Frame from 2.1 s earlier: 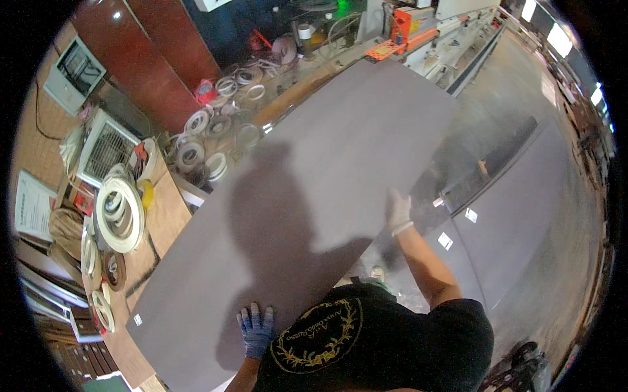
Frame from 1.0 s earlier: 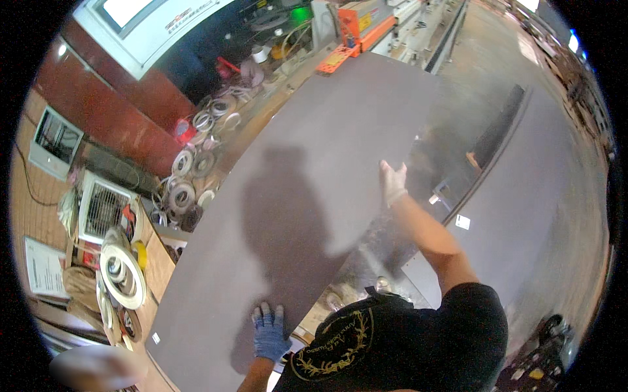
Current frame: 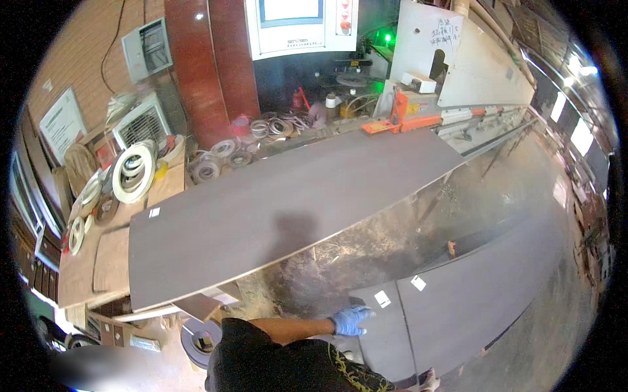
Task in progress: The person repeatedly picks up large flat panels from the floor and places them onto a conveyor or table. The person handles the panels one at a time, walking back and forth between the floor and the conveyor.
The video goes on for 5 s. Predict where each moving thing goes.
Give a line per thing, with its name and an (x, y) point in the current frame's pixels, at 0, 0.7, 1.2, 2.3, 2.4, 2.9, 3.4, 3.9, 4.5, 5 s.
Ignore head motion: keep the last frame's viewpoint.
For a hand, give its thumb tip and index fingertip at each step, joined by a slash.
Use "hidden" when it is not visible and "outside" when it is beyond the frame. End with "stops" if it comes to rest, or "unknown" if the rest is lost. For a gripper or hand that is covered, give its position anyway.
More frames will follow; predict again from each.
large gray panel: (299, 196) (299, 196) (299, 196) (348, 161) (345, 154) (435, 162) stops
large gray panel: (486, 292) (501, 297) (493, 306) (498, 214) (498, 214) (498, 214) (498, 214) (482, 312) (468, 338) (314, 351)
left hand: (367, 331)/(377, 312) (416, 298)/(411, 279) (395, 336)/(397, 314) (261, 253)/(254, 237) (262, 249)/(255, 234) (256, 250)/(243, 238) (256, 285)/(257, 270) (298, 339)/(307, 326) (364, 385)/(362, 377) (185, 337)/(192, 335)
right hand: (431, 373)/(429, 373) (434, 373)/(428, 380) outside (311, 38)/(312, 29) (306, 32)/(307, 22) (304, 31)/(308, 20) (413, 259)/(424, 249) outside outside/(402, 388) (434, 376)/(423, 366)

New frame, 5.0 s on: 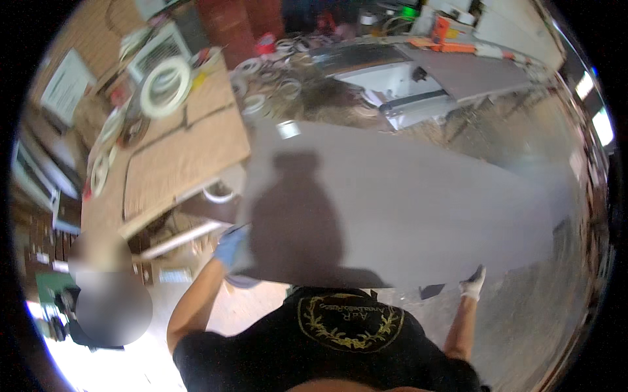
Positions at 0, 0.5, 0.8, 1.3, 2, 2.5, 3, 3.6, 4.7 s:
large gray panel: (402, 211) (347, 171) (378, 191) (366, 146) (335, 87) (325, 78) (352, 56) (395, 47) (414, 84)
left hand: (245, 230)/(250, 229) (236, 159)/(227, 142) (359, 137)/(347, 132) (305, 95)/(294, 95) (251, 140)/(248, 124) (249, 197)/(253, 175) (248, 188)/(254, 163) (281, 162)/(285, 140) (283, 173)/(287, 139)
right hand: (478, 265)/(467, 256) (389, 260)/(371, 258) (460, 266)/(447, 257) (449, 208)/(436, 204) (395, 139)/(387, 139) (395, 123)/(411, 134) (393, 114)/(406, 128) (405, 113)/(415, 119) (414, 279)/(428, 278)

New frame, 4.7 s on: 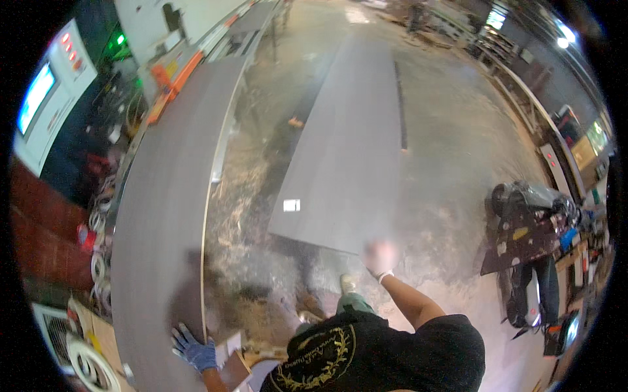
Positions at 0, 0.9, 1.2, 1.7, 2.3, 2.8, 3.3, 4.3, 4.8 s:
large gray panel: (169, 201) (163, 218) (169, 179) (211, 35) stops
large gray panel: (348, 147) (348, 165) (340, 171) (351, 150) (356, 147) (308, 240) (274, 256) (259, 246) (198, 271)
left hand: (210, 342)/(179, 325) (201, 326)/(176, 311) (198, 300)/(174, 286) (250, 238)/(237, 223) (318, 255)/(302, 259) (294, 367)/(287, 359) outside (182, 252)/(176, 262) (136, 337)/(135, 340)
right hand: (364, 257)/(370, 243) (377, 238)/(386, 232) (375, 245)/(386, 236) (373, 246)/(383, 237) (404, 230)/(396, 236) (372, 237)/(356, 246) (301, 343)/(295, 345) (348, 197)/(336, 204) (268, 252)/(263, 258)

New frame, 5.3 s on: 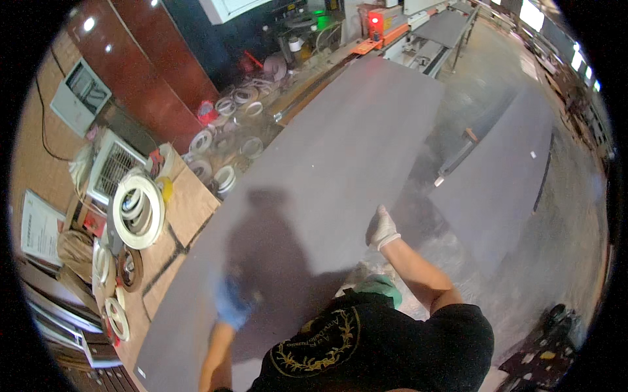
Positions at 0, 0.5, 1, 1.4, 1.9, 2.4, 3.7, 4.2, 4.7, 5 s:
large gray panel: (314, 201) (306, 188) (312, 159) (318, 145) (307, 145) (304, 146) (317, 162) (340, 161) (372, 151) (380, 134)
left hand: (254, 295)/(240, 275) (281, 332)/(275, 310) (272, 321)/(264, 294) (271, 316)/(262, 286) (277, 306)/(267, 278) (285, 292)/(274, 267) (272, 311)/(247, 291) (249, 340)/(218, 324) (274, 306)/(245, 287) (290, 284)/(262, 263)
right hand: (377, 204)/(367, 206) (392, 155)/(411, 154) (383, 136)/(402, 140) (384, 139)/(404, 138) (385, 142)/(401, 142) (390, 134)/(409, 134) (360, 161)/(367, 171) (453, 256)/(459, 246) (484, 261)/(481, 262) (482, 261)/(476, 265)

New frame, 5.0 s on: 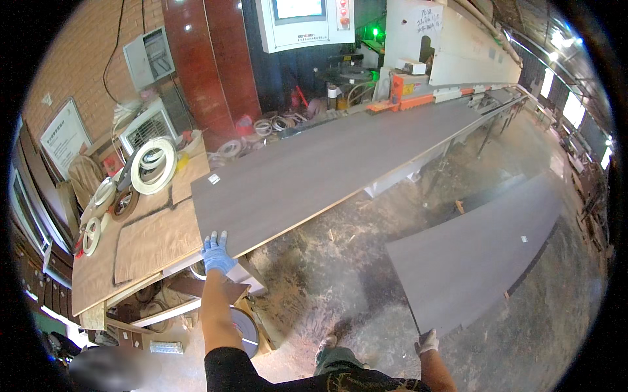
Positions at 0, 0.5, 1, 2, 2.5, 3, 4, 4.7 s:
large gray panel: (339, 159) (353, 156) (387, 147) (436, 99) stops
large gray panel: (481, 250) (481, 255) (480, 266) (433, 282) (359, 262) (373, 266) (325, 203) (277, 215)
left hand: (236, 260)/(223, 232) (282, 237)/(272, 209) (330, 212)/(321, 186) (331, 335)/(328, 334) (145, 279)/(143, 275) (323, 206)/(315, 203) (203, 200)/(199, 200) (204, 298)/(206, 284)
right hand: (434, 331)/(426, 332) (438, 330)/(431, 334) (439, 329)/(434, 333) (431, 337)/(416, 339) (384, 301)/(368, 307) (418, 300)/(409, 304) (358, 233)/(353, 239) (332, 211)/(330, 215)

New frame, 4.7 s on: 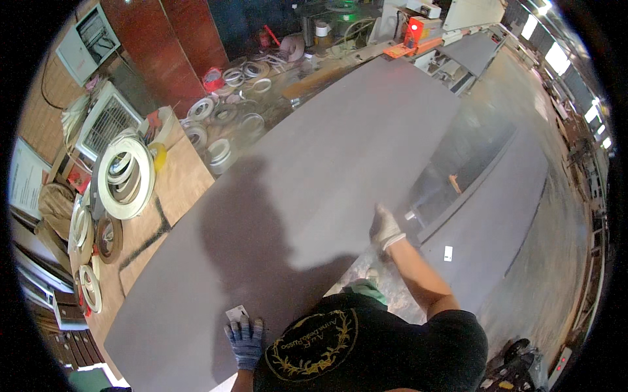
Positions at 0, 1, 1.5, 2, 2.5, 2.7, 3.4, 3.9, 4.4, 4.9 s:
large gray panel: (299, 201) (351, 138) (364, 128) (356, 133) (367, 152) (336, 181) (330, 190) (376, 154) (419, 120) (434, 111)
left hand: (260, 333)/(257, 320) (252, 310)/(247, 286) (269, 303)/(261, 275) (302, 269)/(297, 238) (331, 260)/(321, 226) (310, 280)/(300, 249) (251, 317)/(221, 301) (272, 295)/(246, 271) (315, 255)/(296, 226) (357, 212)/(347, 183)
right hand: (379, 197)/(372, 198) (399, 160)/(404, 164) (408, 148)/(408, 154) (424, 141)/(413, 149) (424, 317)/(421, 315) (426, 327)/(423, 325) (440, 315)/(439, 314) (463, 317)/(464, 320) (458, 309)/(453, 313) (460, 308)/(456, 313)

